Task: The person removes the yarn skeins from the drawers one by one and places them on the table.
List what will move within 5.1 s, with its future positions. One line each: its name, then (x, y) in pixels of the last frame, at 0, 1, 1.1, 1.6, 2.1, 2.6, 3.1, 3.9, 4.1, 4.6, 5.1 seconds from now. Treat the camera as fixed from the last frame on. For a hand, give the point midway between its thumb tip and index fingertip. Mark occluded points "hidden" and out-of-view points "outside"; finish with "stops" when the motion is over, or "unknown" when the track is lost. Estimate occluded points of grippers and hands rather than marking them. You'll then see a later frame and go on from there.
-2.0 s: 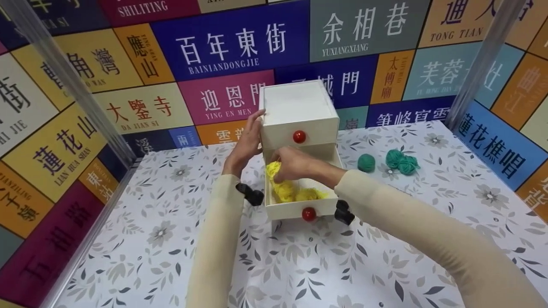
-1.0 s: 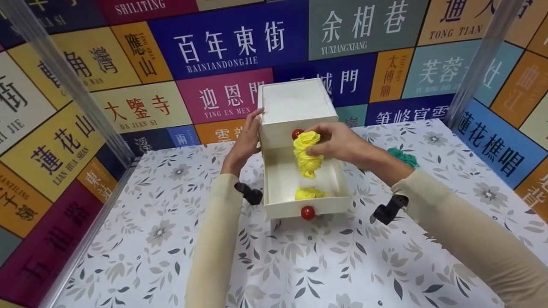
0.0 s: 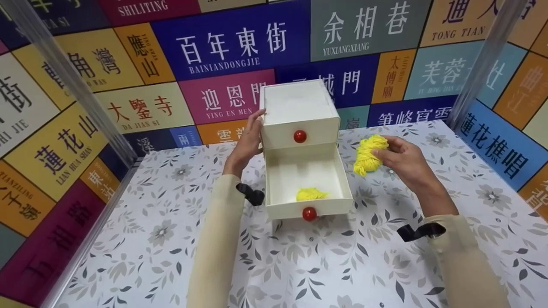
long yellow yarn skein: (369, 155) (376, 185) stops
right hand: (380, 139) (384, 170) (385, 170) (390, 158) (354, 166) (323, 212) (311, 221) (306, 213) (305, 214) (312, 214) (311, 175)

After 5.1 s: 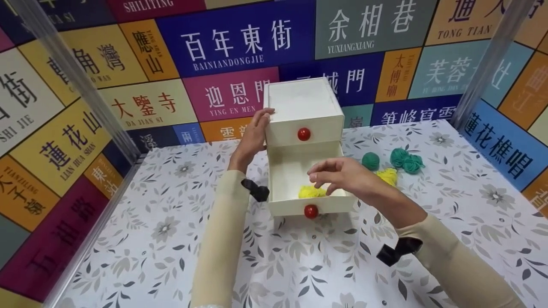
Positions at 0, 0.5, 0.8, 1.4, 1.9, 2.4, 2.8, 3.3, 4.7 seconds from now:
round yellow yarn skein: (312, 192) (312, 192) (306, 190) (311, 188) (329, 170) (375, 160) (404, 160) (413, 178) (411, 182)
right hand: (315, 173) (309, 185) (306, 190) (309, 182) (329, 161) (374, 149) (404, 148) (414, 163) (388, 154)

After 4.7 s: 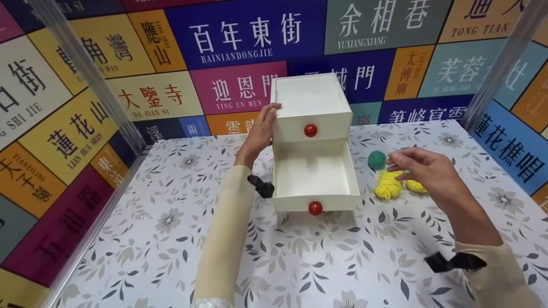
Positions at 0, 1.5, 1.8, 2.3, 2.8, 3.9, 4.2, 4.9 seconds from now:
white middle drawer with red knob: (314, 181) (314, 181) (315, 181) (315, 177) (313, 170) (310, 156) stops
right hand: (396, 153) (313, 211) (314, 204) (315, 198) (311, 185) (311, 157) (312, 153) (313, 150)

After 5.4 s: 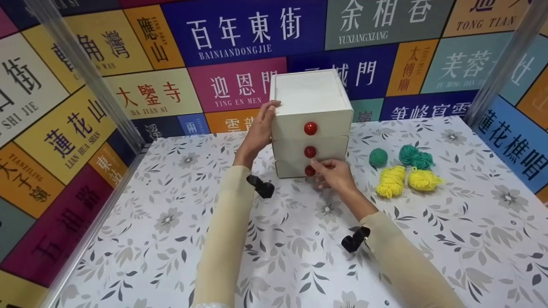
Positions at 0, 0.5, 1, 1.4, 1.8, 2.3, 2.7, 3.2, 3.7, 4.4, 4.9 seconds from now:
white bottom drawer with red knob: (310, 169) (310, 169) (311, 169) (311, 170) (311, 173) (313, 179) (314, 184) (316, 191) (317, 195) stops
right hand: (320, 160) (318, 165) (313, 165) (312, 166) (312, 173) (315, 187) (316, 198) (318, 211) (320, 219) (326, 231) (318, 208)

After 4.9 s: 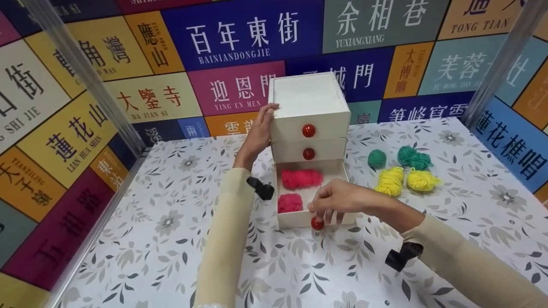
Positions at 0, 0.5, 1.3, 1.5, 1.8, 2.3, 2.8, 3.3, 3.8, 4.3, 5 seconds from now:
round pink yarn skein: (290, 204) (290, 204) (288, 205) (288, 205) (288, 205) (294, 201) (304, 189) (333, 180) (371, 182) (394, 204) (399, 220)
right hand: (316, 209) (306, 195) (295, 200) (297, 202) (293, 203) (296, 198) (307, 179) (336, 169) (375, 170) (398, 192) (403, 209)

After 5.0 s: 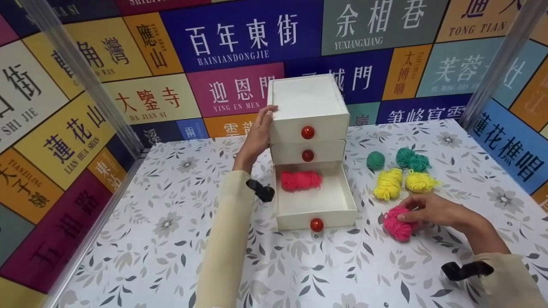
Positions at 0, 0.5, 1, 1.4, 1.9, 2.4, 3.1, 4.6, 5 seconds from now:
right hand: (402, 211) (404, 205) (399, 193) (383, 182) (350, 170) (323, 163) (305, 173) (306, 187) (312, 182)

